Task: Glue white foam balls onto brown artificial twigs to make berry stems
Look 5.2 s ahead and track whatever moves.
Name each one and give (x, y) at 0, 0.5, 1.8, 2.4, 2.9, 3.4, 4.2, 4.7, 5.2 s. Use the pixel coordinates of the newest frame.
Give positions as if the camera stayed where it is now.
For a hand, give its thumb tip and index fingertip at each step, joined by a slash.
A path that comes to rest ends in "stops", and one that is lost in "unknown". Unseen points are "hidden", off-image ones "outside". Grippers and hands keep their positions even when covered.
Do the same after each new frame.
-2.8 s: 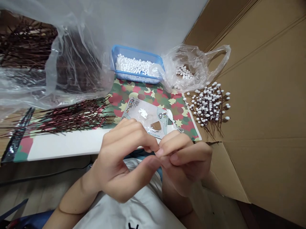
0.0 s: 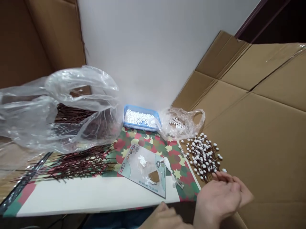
left hand: outside (141, 169)/(145, 159) (157, 196)/(155, 200) outside/(175, 185) (123, 188)/(124, 144) (132, 186)/(131, 150) (138, 180)/(138, 151) (140, 187)/(140, 155) (144, 197)/(145, 163)
right hand: (212, 164)/(206, 161) (139, 194)/(131, 200) unknown

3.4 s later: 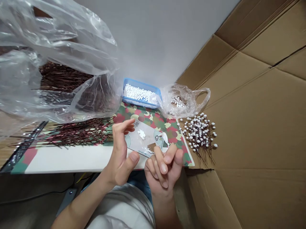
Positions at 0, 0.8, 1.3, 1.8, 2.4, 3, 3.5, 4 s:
left hand: (137, 152)/(134, 120) (142, 148)/(141, 123) (144, 154)/(143, 127) (148, 162)/(149, 134) (168, 171)/(171, 149) (150, 157)/(151, 153) (138, 137)/(139, 124) (124, 127)/(119, 122)
right hand: (180, 148)/(170, 164) (184, 146)/(176, 161) (210, 157)/(179, 172) (235, 175)/(196, 164) (205, 177)/(193, 169) unknown

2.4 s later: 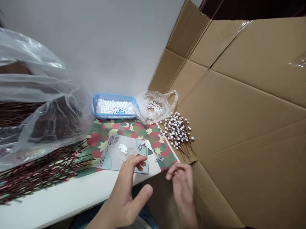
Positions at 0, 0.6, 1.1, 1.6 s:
left hand: (147, 184)/(147, 160) (130, 175)/(131, 169) (112, 157)/(111, 142) (96, 150)/(86, 147)

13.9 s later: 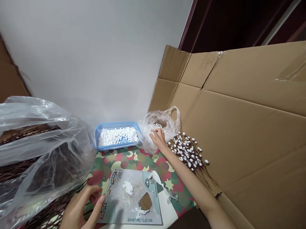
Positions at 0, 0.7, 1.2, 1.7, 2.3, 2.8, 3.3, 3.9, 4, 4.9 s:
left hand: (102, 198)/(100, 193) (125, 149)/(125, 142) (129, 148)/(128, 141) (128, 149)/(128, 143) (155, 127)/(152, 122) (147, 125)/(144, 121) (149, 127)/(154, 125) outside unknown
right hand: (149, 137)/(149, 133) (146, 149)/(144, 146) (139, 142)/(139, 139) (156, 130)/(156, 130) (164, 124)/(167, 120) (163, 122)/(165, 122) (165, 123)/(161, 123) (170, 173)/(172, 170) (169, 173)/(170, 170) (167, 175)/(169, 172)

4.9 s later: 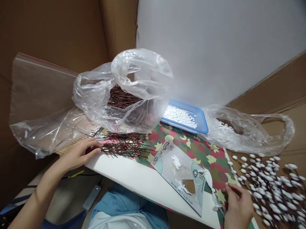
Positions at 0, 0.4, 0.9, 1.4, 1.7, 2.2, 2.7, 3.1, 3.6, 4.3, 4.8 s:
brown branched twig: hidden hidden (118, 141) (118, 121) (177, 142) (175, 138) (175, 136) (181, 137) (193, 144) (195, 146) (197, 146)
small cardboard glue applicator: (189, 186) (189, 186) (189, 186) (189, 186) (188, 185) (192, 170) (183, 160) (198, 167) (191, 169) (195, 174) (204, 180)
left hand: (100, 149)/(100, 151) (99, 149)/(97, 153) (95, 143)/(94, 147) (94, 140)/(92, 140) (149, 168)/(147, 171) (159, 160)/(158, 160) (160, 157)/(159, 157) (167, 159)/(165, 160) (175, 165)/(173, 165) (175, 166)/(175, 167) (175, 168)/(175, 170)
right hand: (225, 186)/(228, 186) (224, 185)/(227, 185) (223, 185)/(225, 184) (224, 191)/(225, 189) (193, 187)/(191, 181) (197, 174)/(199, 178) (190, 165)/(189, 169) (205, 173)/(210, 176) (197, 177)/(200, 180) (200, 184)/(202, 185) (209, 189)/(214, 192)

